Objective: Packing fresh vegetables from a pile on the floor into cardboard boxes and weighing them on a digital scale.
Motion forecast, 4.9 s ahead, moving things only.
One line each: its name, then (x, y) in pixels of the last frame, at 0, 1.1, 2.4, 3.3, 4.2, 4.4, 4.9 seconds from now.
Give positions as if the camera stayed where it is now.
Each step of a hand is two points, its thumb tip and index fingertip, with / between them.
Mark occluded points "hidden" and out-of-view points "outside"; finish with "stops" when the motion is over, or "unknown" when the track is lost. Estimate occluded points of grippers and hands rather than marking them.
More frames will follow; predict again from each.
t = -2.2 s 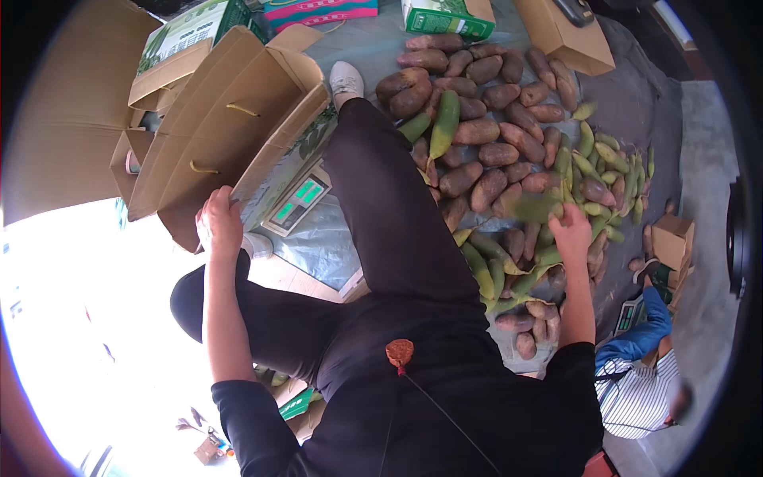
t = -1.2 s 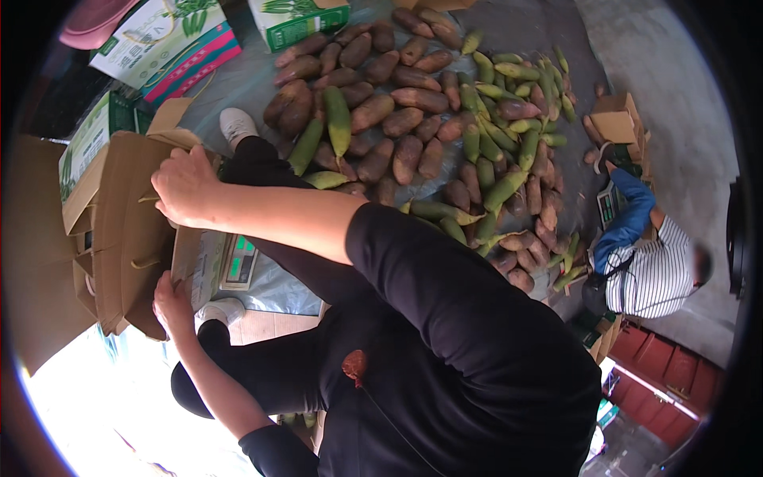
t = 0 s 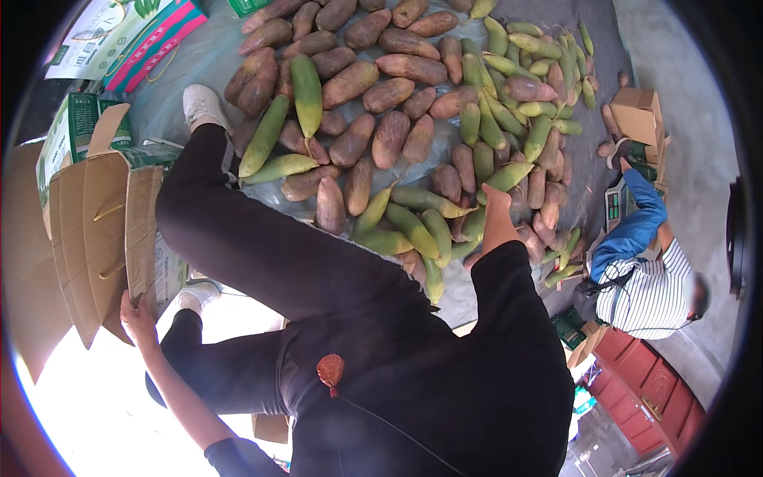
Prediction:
plump green radish: (505, 180) (67, 279) hidden hidden hidden hidden hidden
curved green radish with a long root: hidden hidden (485, 122) (485, 139) hidden hidden (367, 145)
right hand: (482, 182)/(496, 195) (135, 195)/(100, 181) (482, 139)/(505, 130) (487, 147)/(498, 146) (451, 130)/(454, 111) (447, 129)/(446, 121) (389, 166)/(392, 146)

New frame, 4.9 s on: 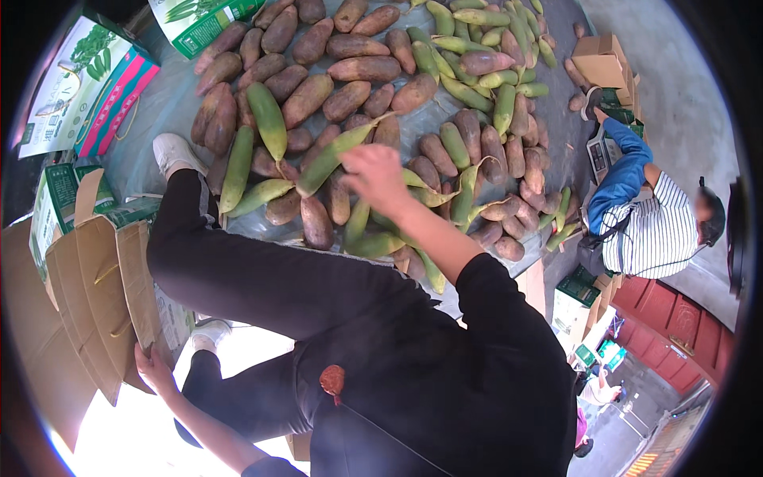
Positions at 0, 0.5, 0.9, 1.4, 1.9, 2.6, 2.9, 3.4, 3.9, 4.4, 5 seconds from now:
curved green radish with a long root: (333, 156) (319, 184) stops
tapered green radish with a long root: (465, 196) (472, 187) (470, 165) (257, 118) (102, 332) (143, 269) (141, 273) hidden hidden hidden hidden
green radish with a pointed tip: (411, 180) (411, 180) (411, 180) (411, 180) (411, 180) (411, 180) (411, 180) (411, 180) (411, 180) (384, 172) (381, 177)
left hand: (151, 348)/(140, 339) (152, 343)/(142, 334) (155, 345)/(145, 335) (167, 342)/(162, 337) (163, 345)/(163, 338) (168, 343)/(166, 335) (167, 344)/(164, 335) (159, 345)/(154, 340) (156, 345)/(150, 338) (153, 343)/(144, 337) (161, 343)/(153, 334)
right hand: (358, 171)/(356, 151) (452, 201)/(465, 206) (455, 182)/(456, 183) (325, 137)/(308, 94) (124, 267)/(97, 269) (165, 232)/(153, 222) (159, 227)/(151, 221) (98, 277)/(79, 257) (407, 126)/(411, 119) (422, 170)/(429, 168) (417, 145)/(421, 141)

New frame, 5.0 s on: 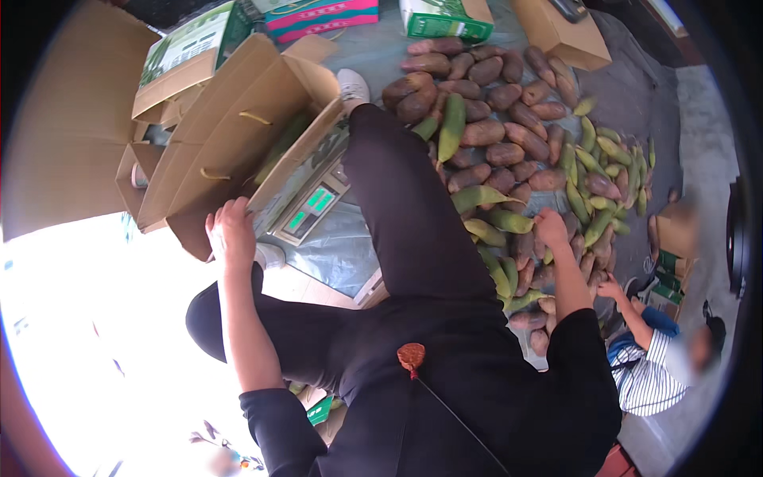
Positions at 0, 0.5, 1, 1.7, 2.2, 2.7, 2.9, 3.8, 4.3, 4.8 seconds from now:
green radish with a pointed tip: (509, 222) (508, 136) (221, 128) hidden hidden hidden hidden hidden hidden hidden
short green radish: (514, 277) (514, 277) (514, 277) (514, 277) (514, 277) (518, 263) (531, 226) (222, 190) hidden hidden
left hand: (245, 220)/(244, 206) (240, 221)/(242, 211) (239, 222)/(237, 211) (237, 219)/(230, 203) (233, 216)/(224, 204) (235, 218)/(229, 203) (234, 224)/(229, 207) (238, 222)/(237, 210) (238, 223)/(231, 203) (229, 226)/(222, 208)
right hand: (537, 216)/(539, 216) (550, 131)/(542, 129) (212, 86)/(217, 74) (516, 199)/(517, 198) (502, 277)/(510, 261) (509, 262)/(522, 243) (520, 226)/(532, 203) (206, 175)/(182, 131) (504, 192)/(508, 181) (490, 285)/(503, 263)

